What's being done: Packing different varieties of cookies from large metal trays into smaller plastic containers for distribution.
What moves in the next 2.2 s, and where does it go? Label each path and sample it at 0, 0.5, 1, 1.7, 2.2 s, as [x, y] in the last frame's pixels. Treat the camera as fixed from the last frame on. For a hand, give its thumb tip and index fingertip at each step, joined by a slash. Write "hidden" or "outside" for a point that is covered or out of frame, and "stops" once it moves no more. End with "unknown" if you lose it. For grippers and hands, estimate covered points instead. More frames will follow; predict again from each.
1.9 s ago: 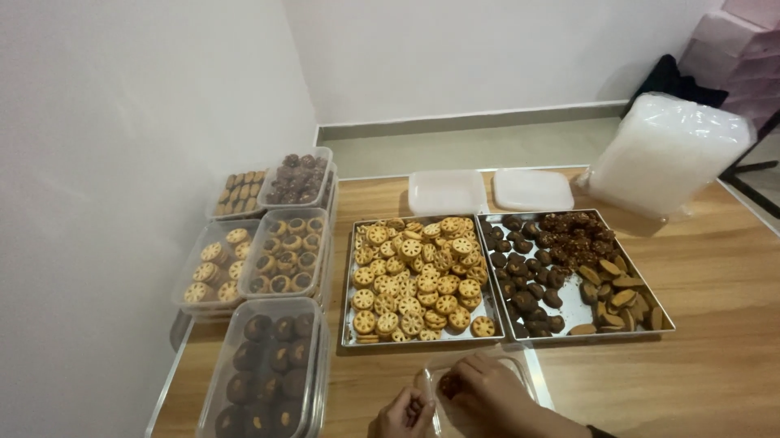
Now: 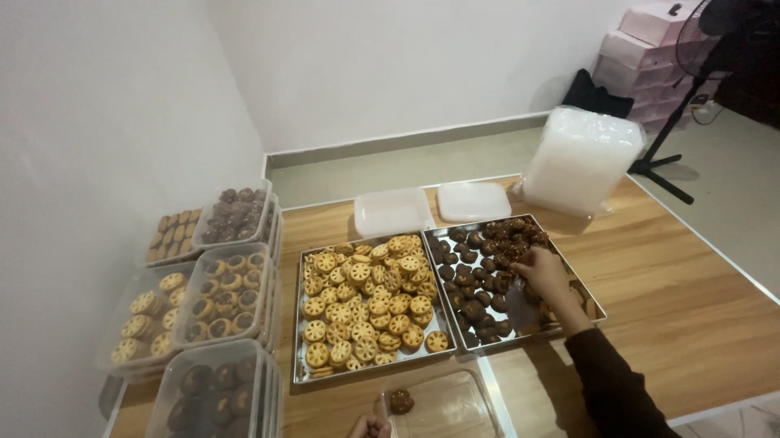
nut-studded chocolate cookie: [519, 258] [521, 256] [510, 270] [427, 393] [425, 388]
right hand: [509, 266]/[521, 267] [514, 267]/[519, 267] [517, 272]/[517, 265] [430, 380]/[426, 379] [434, 393]/[432, 383]

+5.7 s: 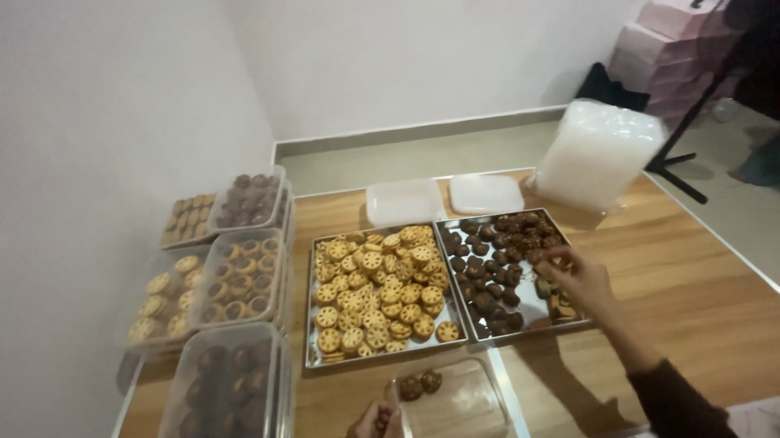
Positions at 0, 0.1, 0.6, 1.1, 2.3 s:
nut-studded chocolate cookie: [536, 258] [513, 296] [458, 378] [453, 377] [449, 376]
left hand: [397, 407]/[395, 419] [400, 409]/[396, 422] [407, 415]/[399, 425] stops
right hand: [539, 269]/[540, 262] [518, 307]/[513, 296] [459, 389]/[457, 377] [454, 387]/[455, 377] [449, 379]/[456, 371]

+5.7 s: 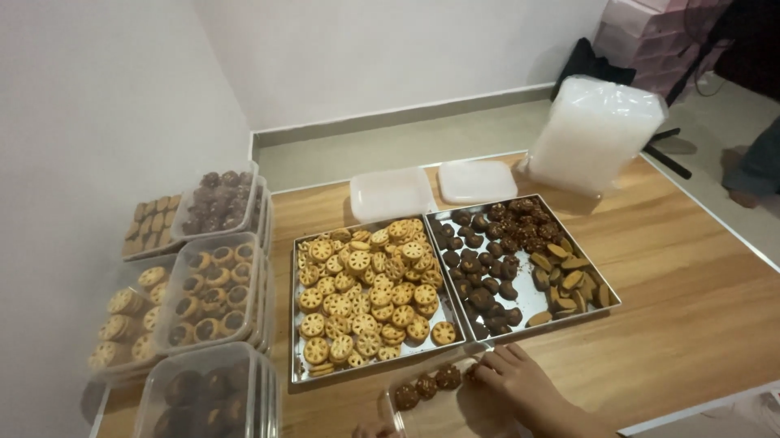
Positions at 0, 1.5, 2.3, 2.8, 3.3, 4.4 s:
clear open plastic container: [448, 403] [450, 380] [450, 380] [450, 380] [450, 380] [444, 398]
left hand: [395, 397]/[392, 425] [473, 354]/[469, 354] [450, 363]/[435, 370] [438, 353]/[435, 364] [432, 365]/[425, 370] [391, 414]/[369, 402]
right hand: [483, 381]/[474, 370] [550, 370]/[548, 363] stops

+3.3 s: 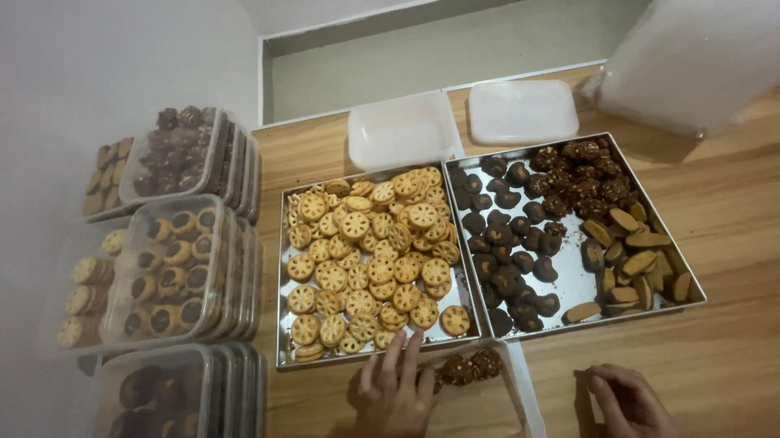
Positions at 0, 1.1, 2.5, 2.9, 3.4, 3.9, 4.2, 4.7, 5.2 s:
nut-studded chocolate cookie: hidden hidden [610, 171] [616, 173] [604, 197] [530, 355] [457, 410] [412, 418] [410, 414]
clear open plastic container: [459, 398] [447, 420] [445, 423] [453, 408] [450, 419] [451, 424] [446, 422] [450, 406] [462, 400]
left hand: [439, 370]/[430, 373] [383, 429]/[360, 409] outside/[374, 414] [394, 424]/[384, 402] [388, 435]/[381, 411] outside/[380, 416] outside/[379, 413] [397, 431]/[382, 403] [409, 431]/[396, 402]
right hand: [594, 380]/[593, 374] [593, 382]/[591, 374] [610, 180]/[616, 176] [609, 183]/[619, 179] [607, 200]/[610, 186] [543, 381]/[546, 356] [473, 431]/[464, 408] [416, 431]/[414, 410] [423, 425]/[418, 405]

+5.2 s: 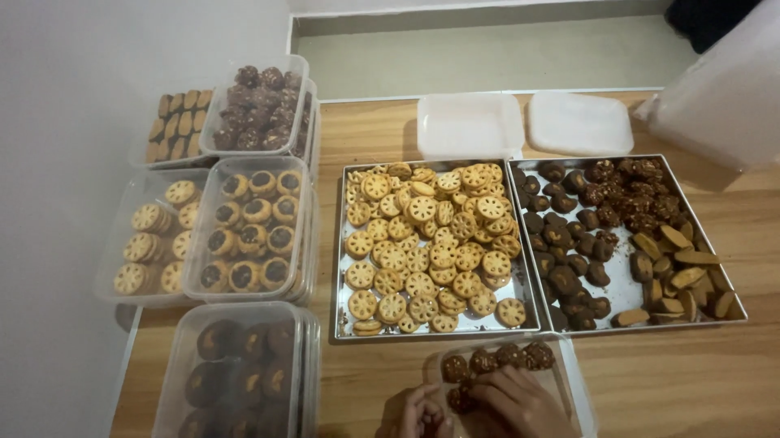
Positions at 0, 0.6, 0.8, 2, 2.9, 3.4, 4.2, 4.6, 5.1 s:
nut-studded chocolate cookie: hidden hidden hidden [693, 236] [640, 218] [565, 347] [485, 389] [485, 387] [491, 388]
clear open plastic container: [506, 391] [507, 396] [506, 401] [491, 386] [482, 369] [504, 399] stops
left hand: [449, 416]/[436, 387] [444, 414]/[433, 386] [440, 412]/[431, 386] [425, 393]/[414, 369] [417, 376]/[409, 356] [436, 409]/[426, 386] [441, 417]/[429, 388] stops
right hand: [478, 409]/[471, 389] [510, 396]/[525, 396] [659, 385]/[669, 375] [673, 242]/[671, 232] [644, 219]/[646, 213] [586, 359]/[582, 346] [502, 391]/[509, 393] [492, 408]/[493, 380] [481, 403]/[502, 374]

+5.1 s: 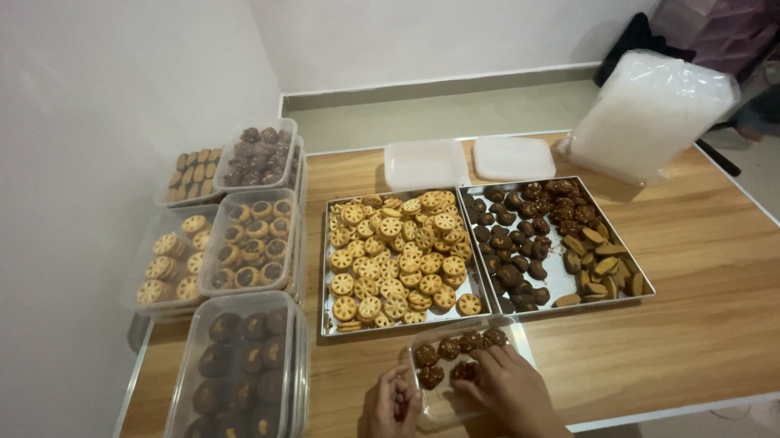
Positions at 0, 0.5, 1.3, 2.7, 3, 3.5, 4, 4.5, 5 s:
left hand: [420, 390]/[410, 371] [423, 391]/[411, 371] [422, 392]/[410, 371] [449, 397]/[441, 360] [449, 401]/[461, 361] [438, 386]/[461, 368] [462, 390]/[461, 363] [465, 394]/[456, 357] [467, 398]/[448, 349]
right hand: [456, 388]/[471, 360] [476, 389]/[458, 357] [471, 387]/[457, 358] [567, 361]/[578, 347] [564, 359]/[574, 346] [562, 356]/[572, 345] [563, 357]/[572, 344] [562, 356]/[571, 342] [563, 346]/[570, 337]

